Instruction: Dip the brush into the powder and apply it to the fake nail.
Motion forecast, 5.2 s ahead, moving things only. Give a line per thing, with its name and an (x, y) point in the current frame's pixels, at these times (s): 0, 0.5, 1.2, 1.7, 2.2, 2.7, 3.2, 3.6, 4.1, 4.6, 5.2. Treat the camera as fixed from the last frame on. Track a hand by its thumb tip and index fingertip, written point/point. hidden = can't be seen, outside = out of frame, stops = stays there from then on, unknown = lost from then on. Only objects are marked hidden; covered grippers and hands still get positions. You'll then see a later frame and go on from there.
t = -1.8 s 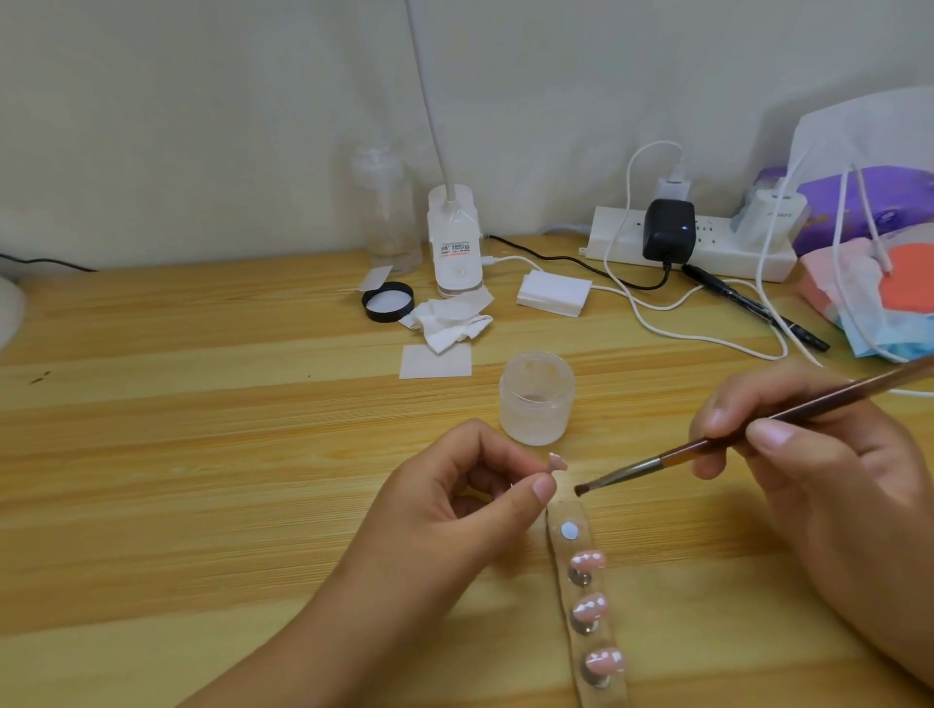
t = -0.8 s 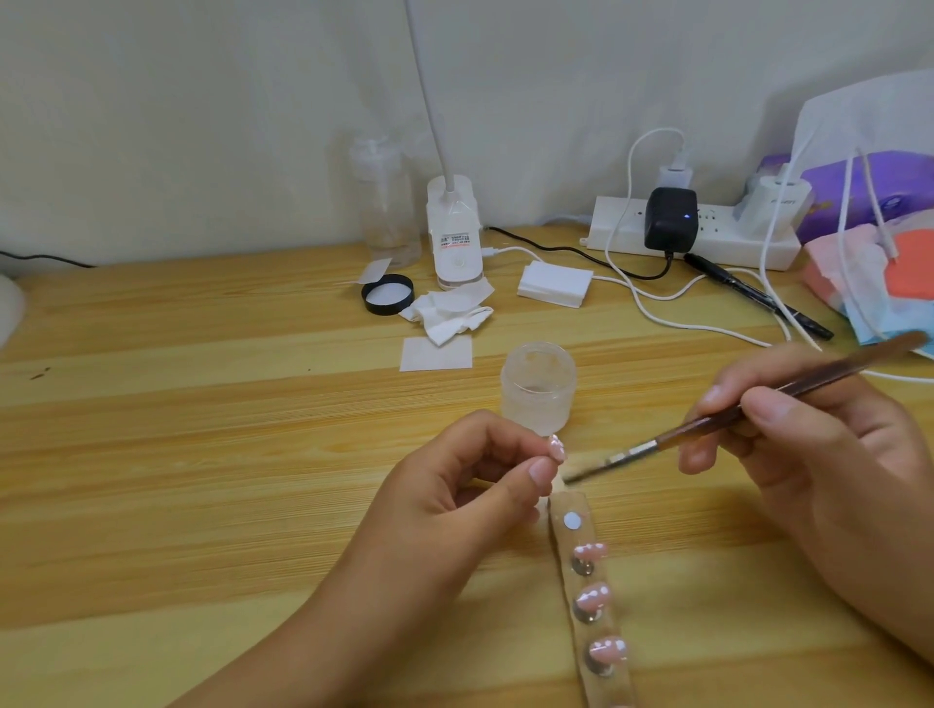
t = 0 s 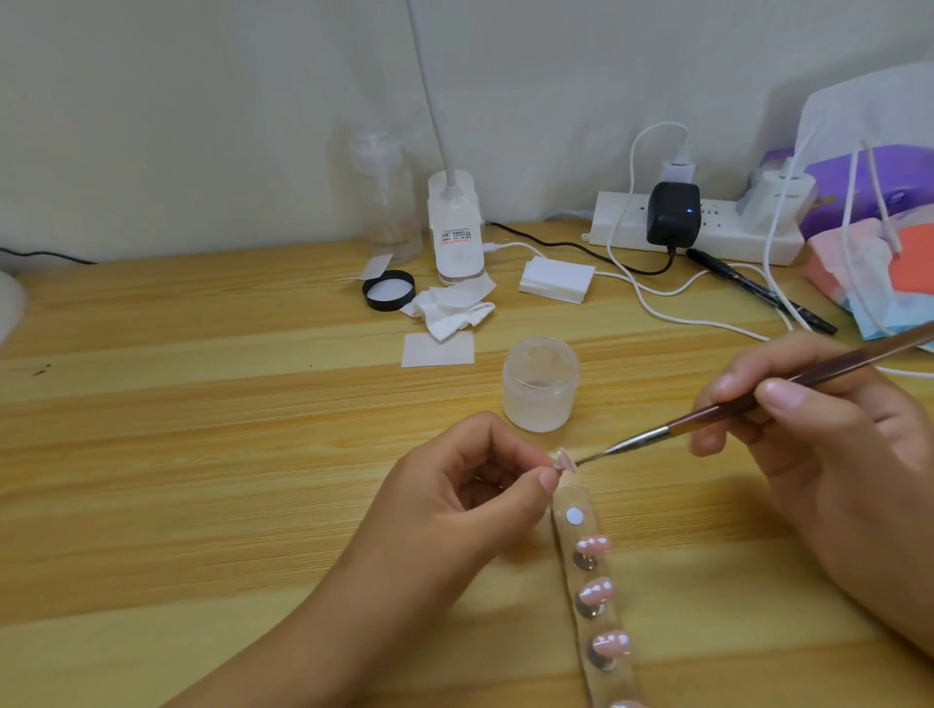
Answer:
brown-handled nail brush: (756, 397) (759, 388) (761, 389) (757, 404) (762, 377) (774, 365) (752, 359) (750, 357) (764, 358) (751, 360) (729, 402)
small frosted jar: (540, 384) (540, 384) (540, 384) (540, 384) (540, 384) (540, 384) (540, 384) (540, 384) (540, 384) (542, 380) (573, 393)
pink dotted fake nail on stand: (565, 461) (568, 451) (572, 455) (569, 453) (576, 474) (585, 498) stops
pink dotted fake nail on stand: (591, 547) (591, 547) (591, 547) (591, 547) (591, 547) (591, 547) (599, 543) (578, 519) (481, 388) (495, 383) (530, 421)
left hand: (559, 485)/(556, 487) (562, 470)/(569, 470) (564, 478)/(568, 472) (568, 479)/(565, 474) (582, 496)/(585, 489) (579, 537)/(572, 523) (636, 568)/(601, 537) (606, 559)/(591, 534) (502, 430)/(486, 394) (510, 406)/(529, 408) (544, 432)/(555, 440)
right hand: (767, 391)/(732, 398) (773, 378)/(734, 385) (778, 381)/(741, 385) (761, 393)/(723, 402) (763, 366)/(744, 383) (772, 352)/(744, 351) (781, 342)/(711, 357) (784, 345)/(705, 344) (779, 350)/(709, 340) (782, 354)/(740, 335) (713, 407)/(666, 418)

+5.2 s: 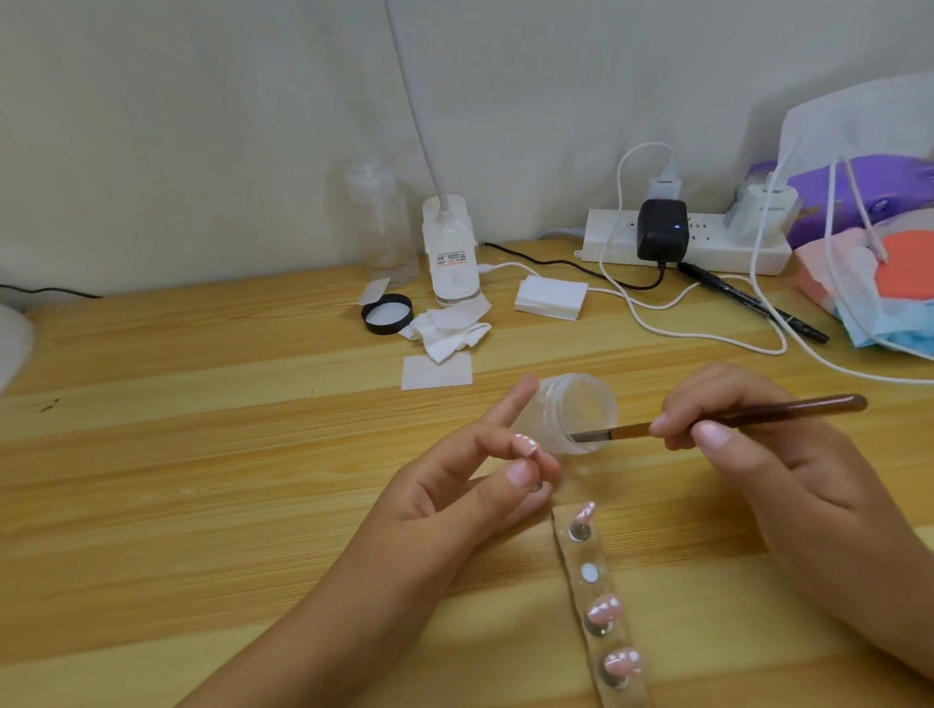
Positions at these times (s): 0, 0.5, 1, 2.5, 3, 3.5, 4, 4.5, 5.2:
brown-handled nail brush: (719, 419) (758, 390) (750, 367) (734, 426) (735, 409) (740, 407) (735, 413) (734, 419) (730, 397)
small frosted jar: (568, 415) (547, 402) (532, 406) stops
pink dotted fake nail on stand: (525, 445) (503, 426) (526, 442) (542, 459) (563, 477) (562, 479) (566, 485) (568, 487) (548, 474)
left hand: (539, 456)/(551, 462) (511, 448)/(529, 449) (538, 476)/(546, 461) (553, 487)/(559, 478) (554, 505)/(561, 503) (554, 502)/(566, 506) (569, 513)/(566, 508) (557, 510)/(567, 510) (564, 505)/(565, 488)
right hand: (704, 423)/(660, 436) (774, 392)/(739, 396) (776, 355)/(724, 366) (751, 410)/(725, 426) (750, 397)/(708, 398) (754, 393)/(723, 408) (755, 400)/(717, 410) (753, 406)/(714, 416) (744, 379)/(701, 386)

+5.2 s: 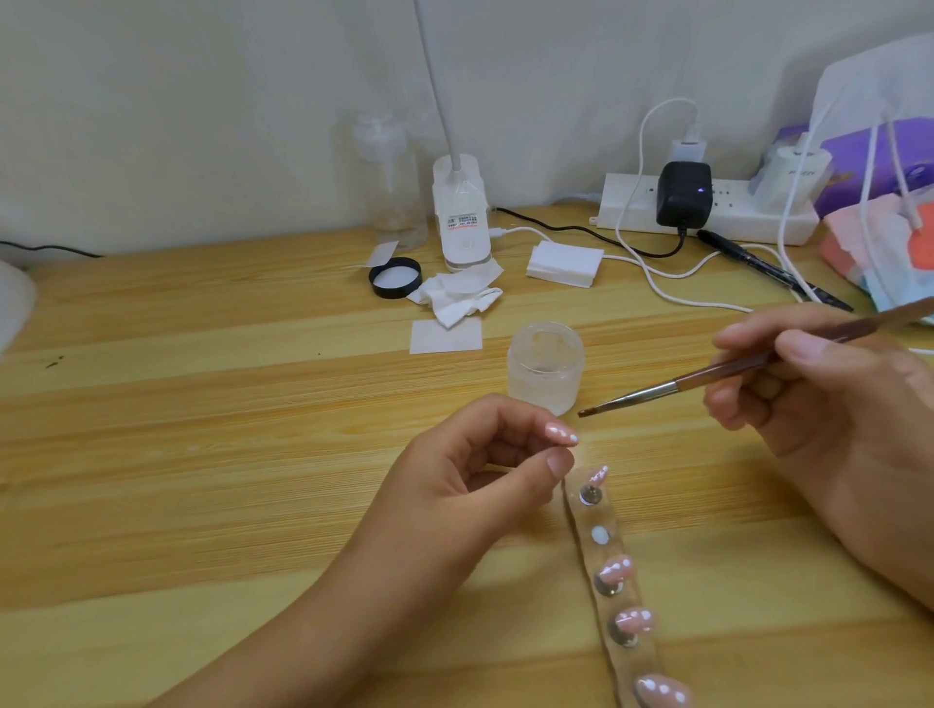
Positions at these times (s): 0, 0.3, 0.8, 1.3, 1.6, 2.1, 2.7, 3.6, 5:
brown-handled nail brush: (756, 359) (751, 365) (750, 387) (752, 379) (754, 402) (740, 372) (752, 364) (755, 368) (760, 343)
pink dotted fake nail on stand: (562, 435) (563, 437) (574, 440) (579, 446) (583, 447) (587, 460) (590, 465) (586, 451) (545, 426)
left hand: (578, 466)/(580, 449) (571, 462)/(580, 451) (572, 466)/(587, 452) (572, 469)/(589, 459) (571, 469)/(591, 461) (576, 476)/(600, 468) (579, 478)/(601, 479) (575, 477)/(594, 472) (564, 461)/(555, 453)
right hand: (771, 342)/(727, 347) (774, 348)/(727, 352) (773, 364)/(734, 387) (770, 353)/(731, 368) (758, 369)/(732, 396) (783, 331)/(713, 364) (790, 324)/(723, 361) (777, 328)/(721, 358) (771, 312)/(726, 343)

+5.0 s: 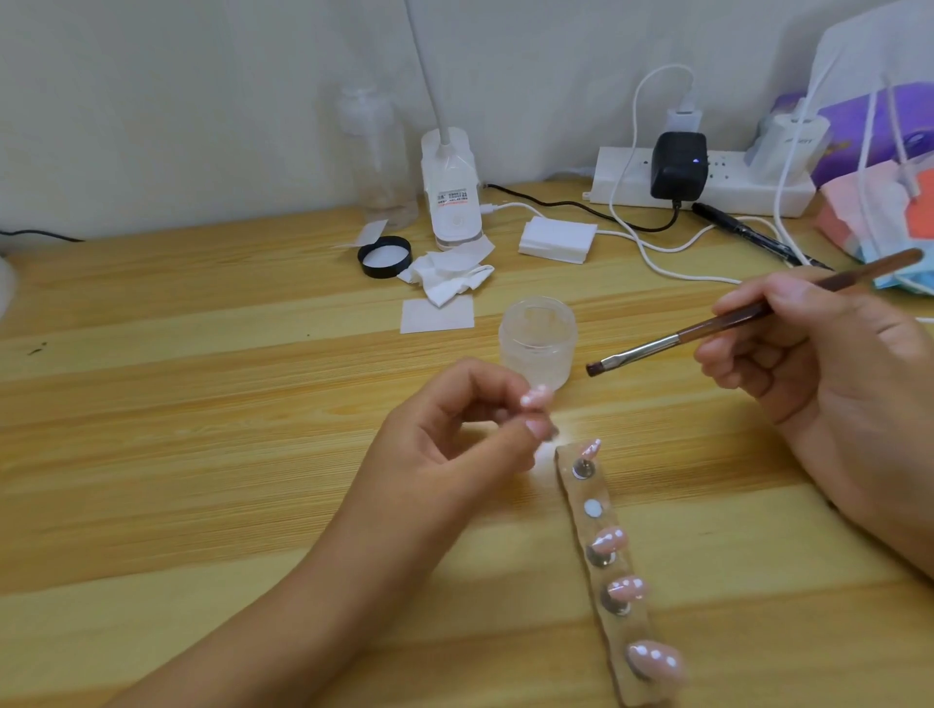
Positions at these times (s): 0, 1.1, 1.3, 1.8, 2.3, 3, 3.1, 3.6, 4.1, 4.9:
brown-handled nail brush: (754, 311) (758, 313) (800, 280) (771, 291) (774, 326) (780, 333) (778, 337) (775, 294) (740, 323) (729, 350)
pink dotted fake nail on stand: (536, 399) (601, 486) stops
pink dotted fake nail on stand: (607, 543) (598, 505) (516, 389) (494, 349) (489, 334) (486, 338) (479, 332) (499, 347) (521, 367) (529, 377)
left hand: (555, 433)/(546, 426) (625, 557)/(603, 529) (546, 437)/(537, 417) (526, 378)/(516, 366) (504, 357)/(520, 363) (496, 366)/(511, 369) (502, 359)/(507, 365) (500, 387)/(511, 374) (518, 397)/(517, 388) (529, 405)/(534, 396)
right hand: (766, 280)/(720, 312) (771, 280)/(726, 311) (839, 243)/(747, 280) (751, 294)/(709, 282) (746, 324)/(695, 314) (766, 329)/(712, 341) (770, 329)/(726, 344) (842, 265)/(726, 287) (787, 322)/(729, 308) (756, 324)/(701, 334)

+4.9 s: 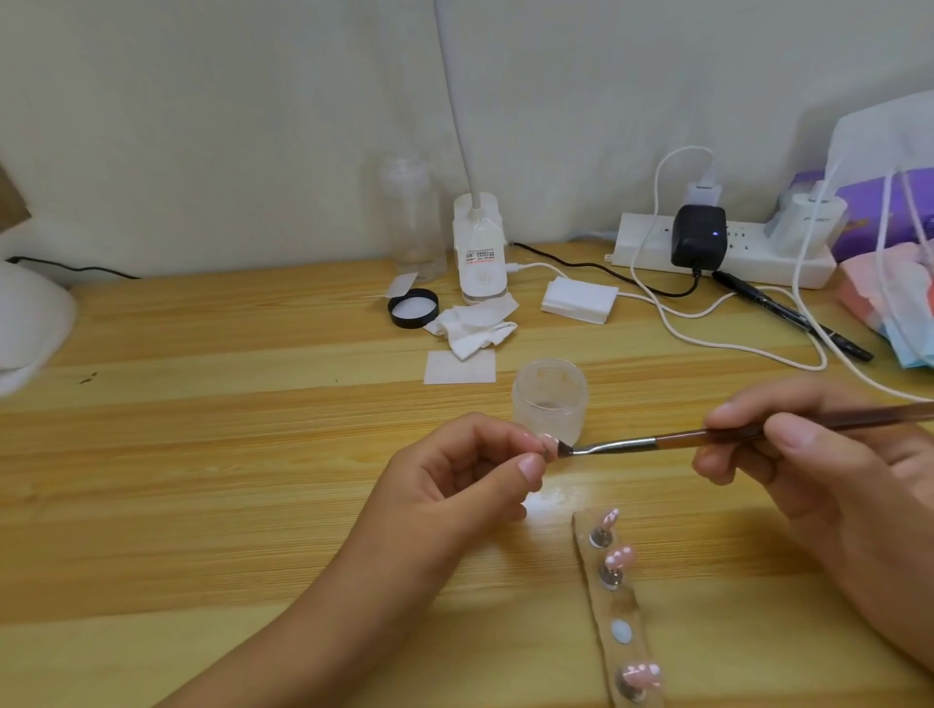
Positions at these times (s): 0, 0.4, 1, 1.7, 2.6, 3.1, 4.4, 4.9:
brown-handled nail brush: (747, 432) (749, 439) (727, 431) (734, 430) (742, 401) (742, 422) stops
pink dotted fake nail on stand: (549, 445) (538, 443) (544, 446) (560, 467) (567, 465) (578, 480) (582, 495) (570, 475)
left hand: (548, 473)/(553, 463) (564, 483)/(553, 475) (558, 485)/(551, 475) (568, 495)/(572, 486) (554, 486)/(573, 477) (568, 502)/(579, 492) (570, 513)/(570, 507) (566, 494)/(577, 492)
right hand: (774, 409)/(719, 414) (795, 435)/(743, 428) (763, 427)/(707, 409) (770, 413)/(724, 423) (782, 411)/(736, 388) (782, 421)/(730, 414) (769, 410)/(720, 414) (761, 418)/(733, 418)

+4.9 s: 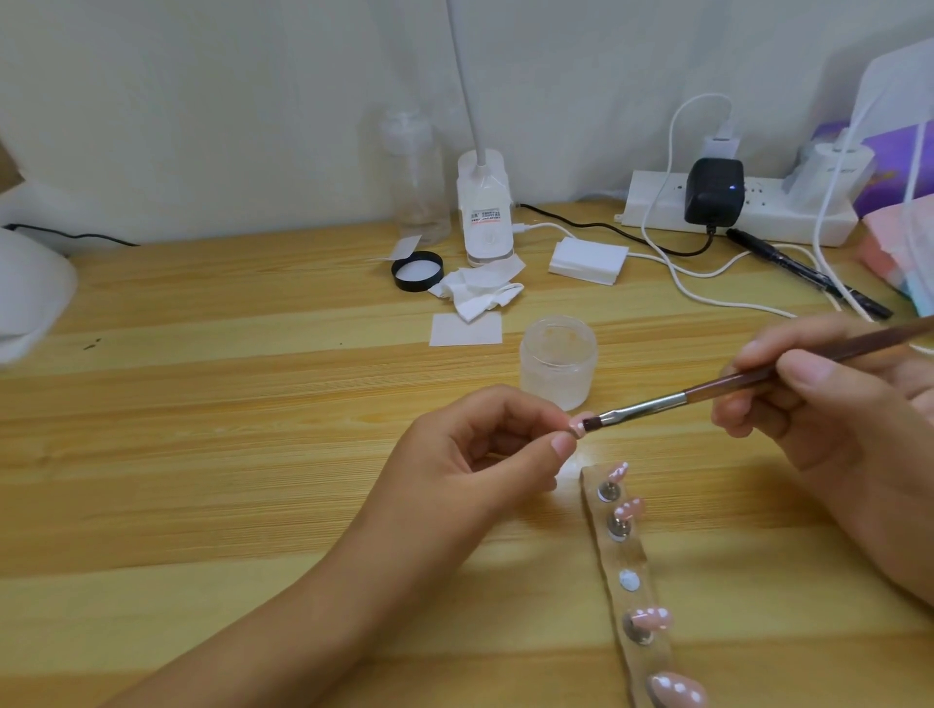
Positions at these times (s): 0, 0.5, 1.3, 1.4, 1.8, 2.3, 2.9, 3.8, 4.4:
brown-handled nail brush: (759, 375) (763, 364) (768, 356) (767, 362) (756, 364) (761, 362) (764, 366) (760, 367) (759, 373)
pink dotted fake nail on stand: (579, 428) (583, 427) (588, 437) (589, 438) (589, 440) (593, 446) (595, 457) (588, 445) (583, 445)
left hand: (575, 446)/(587, 444) (576, 453)/(583, 455) (583, 455)/(585, 449) (584, 458)/(585, 446) (579, 458)/(588, 449) (580, 463)/(590, 457) (582, 468)/(589, 466) stops
right hand: (779, 365)/(749, 367) (800, 355)/(762, 353) (776, 343)/(756, 358) (798, 352)/(744, 356) (792, 355)/(729, 351) (792, 348)/(740, 352) (816, 342)/(754, 344) (811, 340)/(751, 343) (797, 347)/(739, 343)

